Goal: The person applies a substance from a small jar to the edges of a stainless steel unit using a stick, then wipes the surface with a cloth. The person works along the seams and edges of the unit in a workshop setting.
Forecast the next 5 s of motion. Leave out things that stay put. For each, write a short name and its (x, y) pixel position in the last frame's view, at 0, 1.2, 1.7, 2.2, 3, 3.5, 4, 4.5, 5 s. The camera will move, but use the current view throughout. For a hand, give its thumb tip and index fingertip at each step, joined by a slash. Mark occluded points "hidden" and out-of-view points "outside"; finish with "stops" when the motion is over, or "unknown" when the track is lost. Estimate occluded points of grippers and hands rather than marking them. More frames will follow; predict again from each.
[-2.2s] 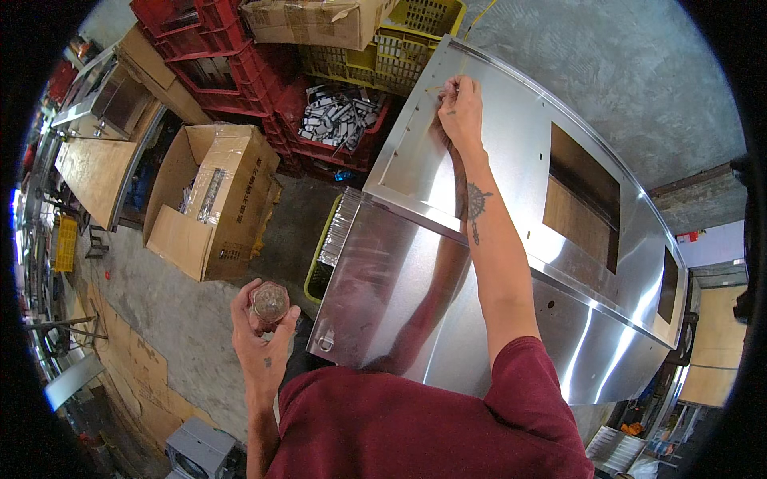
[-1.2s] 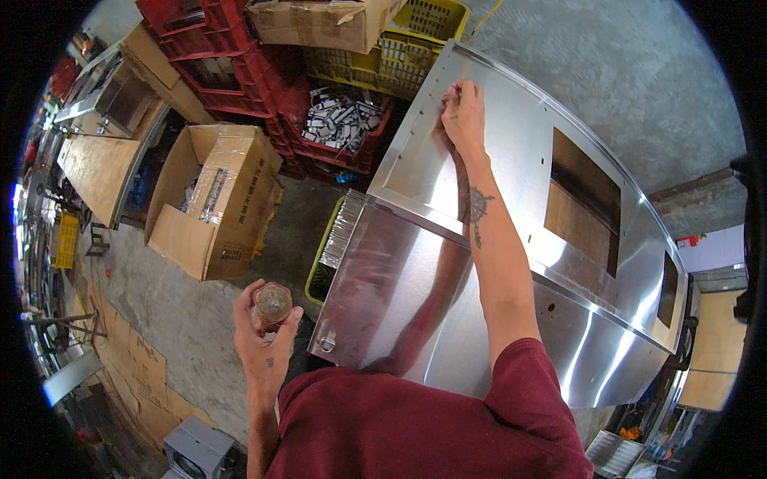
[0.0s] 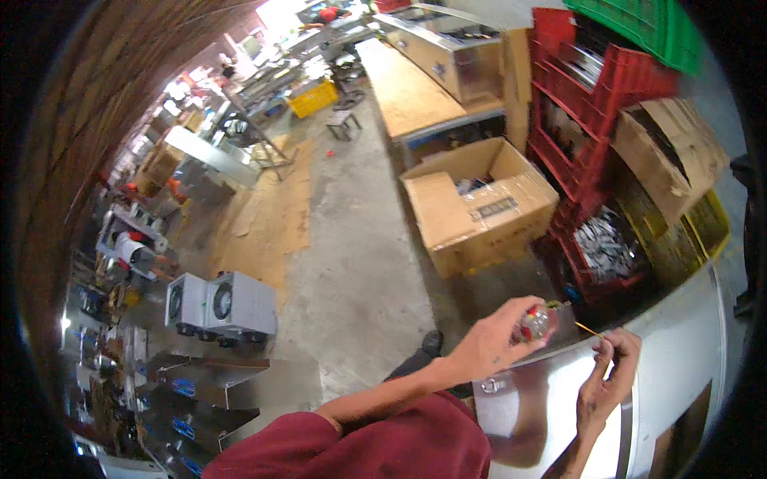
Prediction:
small clear jar: (537, 323) (542, 328) (548, 327) (553, 317) (530, 323) stops
thin orange stick: (588, 331) (573, 332) hidden hidden hidden (695, 289) stops
left hand: (542, 345)/(537, 300) (546, 349)/(546, 304) (550, 348)/(550, 305) (554, 339)/(553, 294) (540, 344)/(541, 308) (531, 336)/(529, 296) stops
right hand: (604, 343)/(605, 341) (591, 344)/(593, 338) (725, 315)/(725, 311) (716, 303)/(715, 304) (696, 304)/(704, 298) (698, 294)/(701, 295) stops

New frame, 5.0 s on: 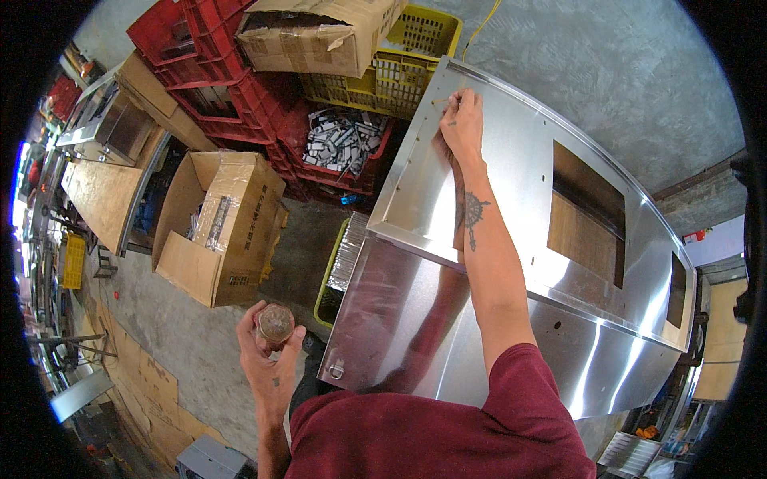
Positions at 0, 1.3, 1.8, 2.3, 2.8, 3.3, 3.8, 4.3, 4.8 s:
small clear jar: (274, 323) (265, 330) (262, 328) (255, 333) (254, 332) (258, 335) (265, 331) (257, 326) (251, 322)
thin orange stick: (445, 99) hidden (338, 218) (272, 318) (260, 335) (258, 338) (263, 335) (481, 85) (456, 92)
left hand: (297, 330)/(261, 304) (294, 336)/(258, 309) (286, 340)/(243, 308) (281, 345)/(235, 311) (278, 342)/(232, 313) (283, 345)/(237, 316) (286, 342)/(246, 315) (281, 330)/(247, 305) (273, 324)/(238, 303)
right hand: (452, 103)/(457, 96) (468, 101)/(470, 92) (371, 214)/(367, 215) (296, 312)/(297, 312) (282, 325)/(280, 329) (287, 336)/(262, 331) (293, 331)/(272, 323) (494, 77)/(493, 78) (466, 90)/(472, 84)

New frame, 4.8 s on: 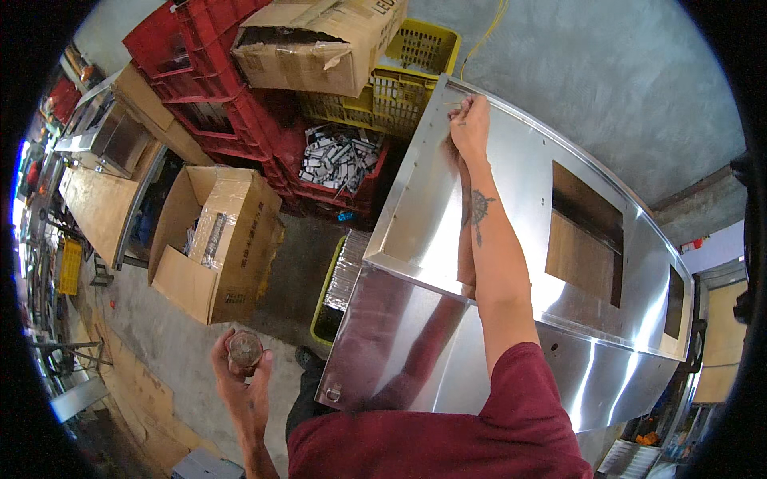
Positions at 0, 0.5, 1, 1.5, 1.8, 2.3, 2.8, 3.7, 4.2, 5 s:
small clear jar: (244, 351) (255, 347) (252, 351) (253, 350) (254, 350) (255, 352) (255, 353) (279, 336) (278, 350) (255, 352)
thin orange stick: (452, 110) (454, 106) (449, 108) (451, 107) (449, 107) (449, 107) (447, 106) (295, 333) (283, 347) (459, 96)
left hand: (267, 354)/(231, 331) (276, 350)/(239, 328) (275, 353)/(238, 330) (275, 353)/(237, 331) (276, 353)/(237, 331) (277, 354)/(239, 332) (278, 355)/(241, 333) (302, 349)/(263, 315) (304, 360)/(260, 327) (279, 356)/(246, 331)
right hand: (463, 108)/(469, 102) (460, 109)/(464, 99) (460, 107)/(460, 101) (459, 107)/(461, 100) (457, 109)/(460, 101) (456, 110)/(460, 100) (456, 109)/(459, 99) (323, 329)/(313, 321) (315, 349)/(288, 341) (471, 92)/(475, 91)

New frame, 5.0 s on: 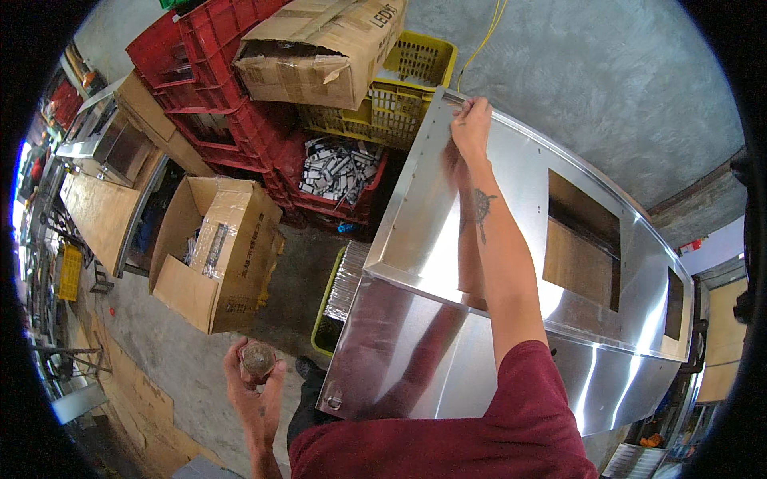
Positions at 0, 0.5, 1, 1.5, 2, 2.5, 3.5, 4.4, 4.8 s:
small clear jar: (256, 360) (265, 352) (263, 354) (263, 356) (262, 356) (264, 355) (297, 334) (288, 339) (264, 343)
thin orange stick: (457, 108) (455, 106) (455, 105) (452, 105) (452, 104) (453, 103) (306, 327) (360, 207) (468, 92)
left hand: (280, 365)/(247, 340) (286, 357)/(252, 334) (286, 360)/(252, 335) (285, 361)/(250, 337) (285, 361)/(249, 337) (286, 361)/(247, 337) (319, 348)/(281, 311) (312, 348)/(274, 316) (293, 349)/(253, 319)
right hand: (468, 103)/(472, 103) (458, 111)/(464, 100) (457, 111)/(462, 100) (460, 105)/(461, 101) (459, 110)/(462, 101) (458, 110)/(461, 100) (333, 327)/(321, 316) (389, 215)/(392, 202) (478, 86)/(483, 85)

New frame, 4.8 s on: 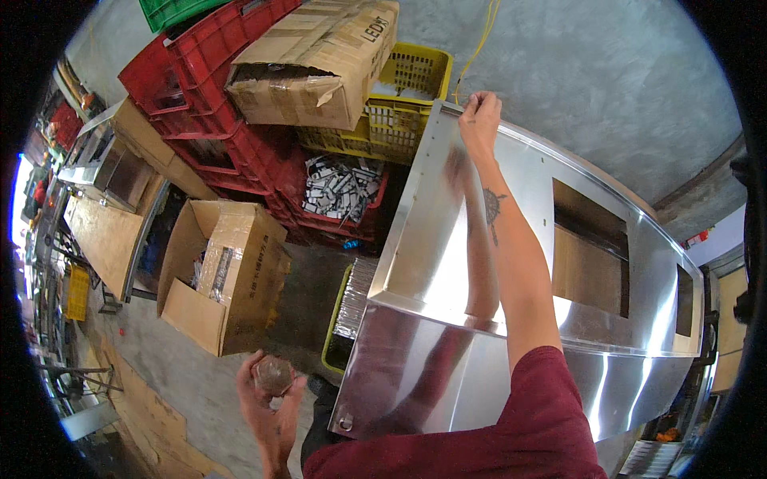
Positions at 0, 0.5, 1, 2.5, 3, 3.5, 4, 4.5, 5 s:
thin orange stick: (461, 104) (446, 103) (447, 103) (446, 102) (452, 107) stops
right hand: (471, 97)/(476, 96) (453, 95)/(458, 92) (450, 94)/(454, 92) (451, 95)/(455, 91) (459, 103)/(463, 97) stops

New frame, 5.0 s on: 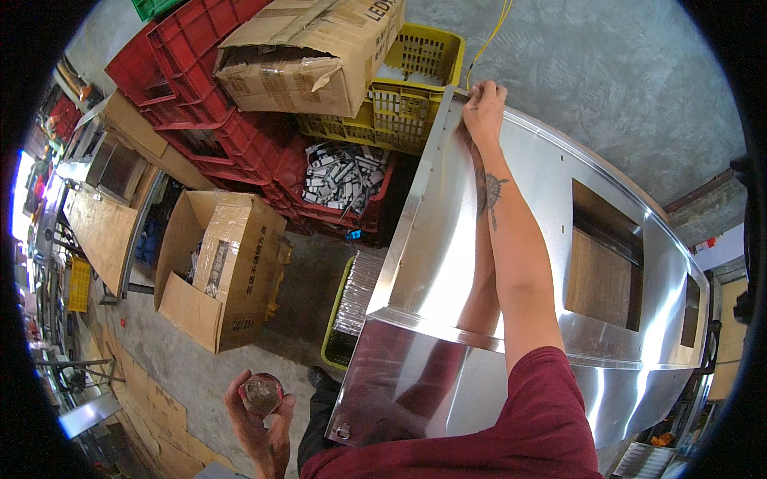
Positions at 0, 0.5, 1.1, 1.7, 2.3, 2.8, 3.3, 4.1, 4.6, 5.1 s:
small clear jar: (261, 394) (261, 396) (256, 398) (258, 461) outside outside outside (661, 463) (680, 427) (689, 402)
thin orange stick: (466, 93) (467, 92) (477, 100) (512, 331) outside outside outside (666, 465) (691, 427) (701, 389)
left hand: (289, 396)/(241, 373) (289, 398)/(241, 373) (283, 403)/(234, 377) (284, 468)/(240, 441) outside outside outside (656, 469)/(668, 456) (676, 433)/(685, 420) (688, 405)/(691, 395)
right hand: (477, 92)/(479, 84) (476, 93)/(481, 85) (489, 99)/(495, 96) (537, 339)/(523, 326) outside outside outside (665, 467)/(666, 467) (692, 430)/(692, 429) (704, 390)/(702, 389)

